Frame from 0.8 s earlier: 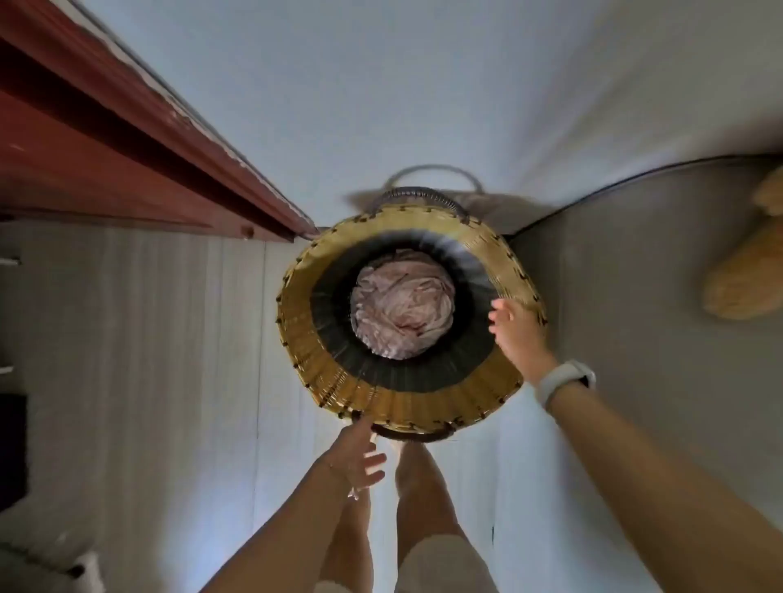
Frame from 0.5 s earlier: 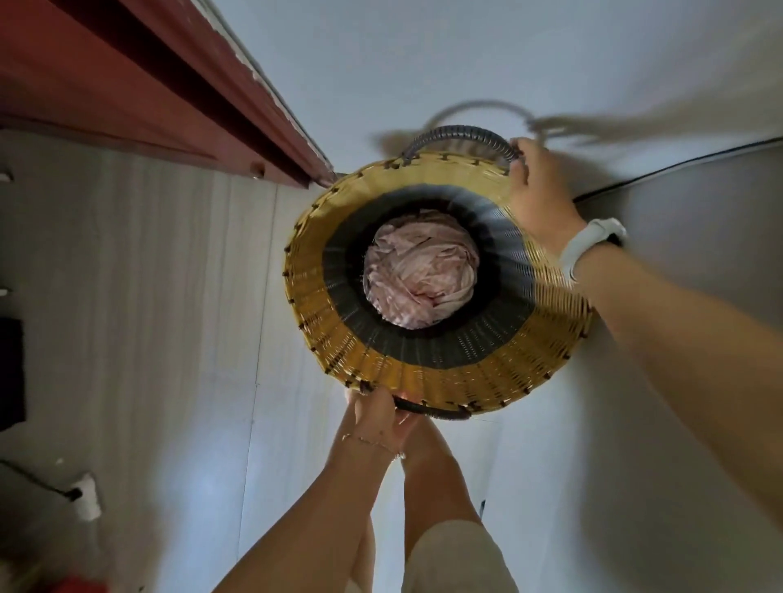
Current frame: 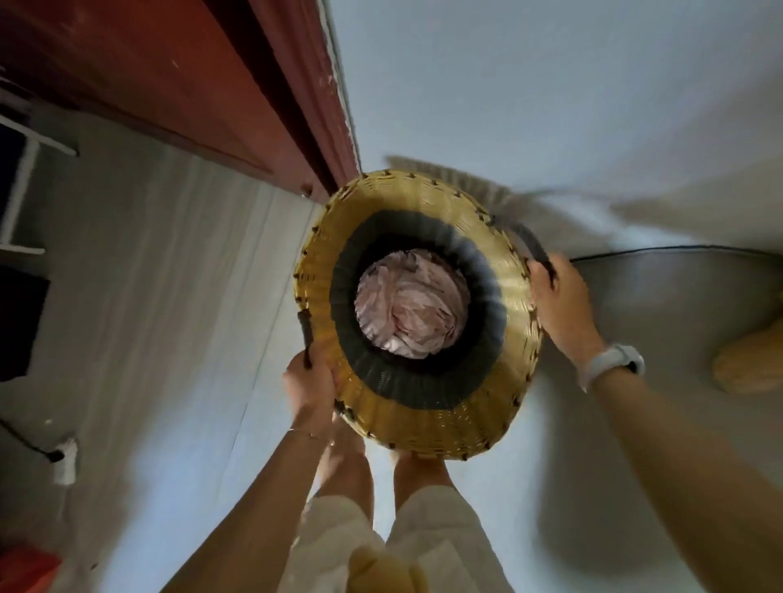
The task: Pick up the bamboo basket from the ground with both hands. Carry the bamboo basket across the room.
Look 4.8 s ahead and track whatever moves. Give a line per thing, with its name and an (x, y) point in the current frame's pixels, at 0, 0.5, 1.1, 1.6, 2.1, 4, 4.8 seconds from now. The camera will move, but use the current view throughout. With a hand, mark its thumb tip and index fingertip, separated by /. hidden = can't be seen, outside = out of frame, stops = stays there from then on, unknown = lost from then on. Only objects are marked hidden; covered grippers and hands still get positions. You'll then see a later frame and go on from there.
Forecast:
yellow and gray woven bamboo basket with pink cloth: (416, 313) (378, 400) outside outside outside outside outside
left hand: (313, 343)/(332, 358) (231, 451)/(257, 466) outside outside outside outside outside
right hand: (533, 262)/(530, 275) (524, 349)/(516, 376) (322, 505)/(342, 519) outside outside outside outside

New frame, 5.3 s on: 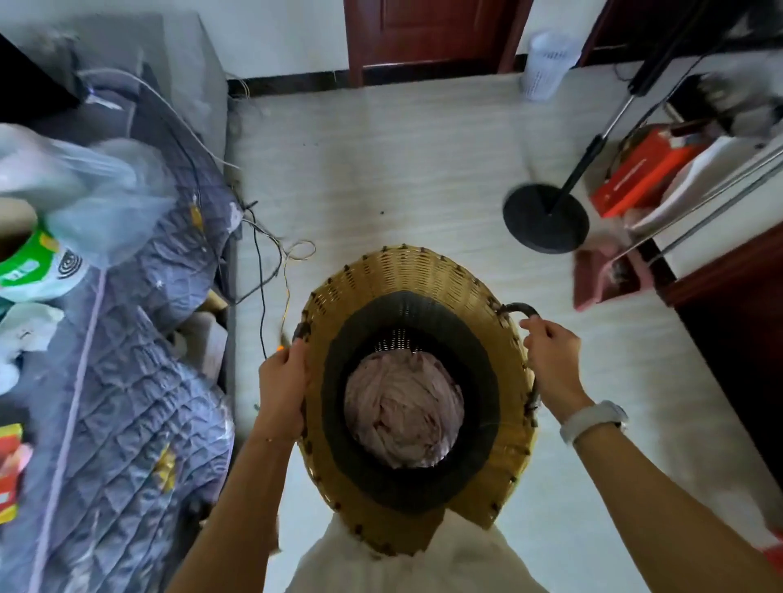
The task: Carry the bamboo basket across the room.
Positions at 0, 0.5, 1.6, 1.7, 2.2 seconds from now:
yellow and gray woven bamboo basket with pink cloth: (411, 401) (361, 159) outside outside outside
left hand: (301, 335)/(314, 352) (273, 106)/(285, 122) outside outside outside
right hand: (528, 313)/(523, 335) (461, 92)/(448, 104) outside outside outside

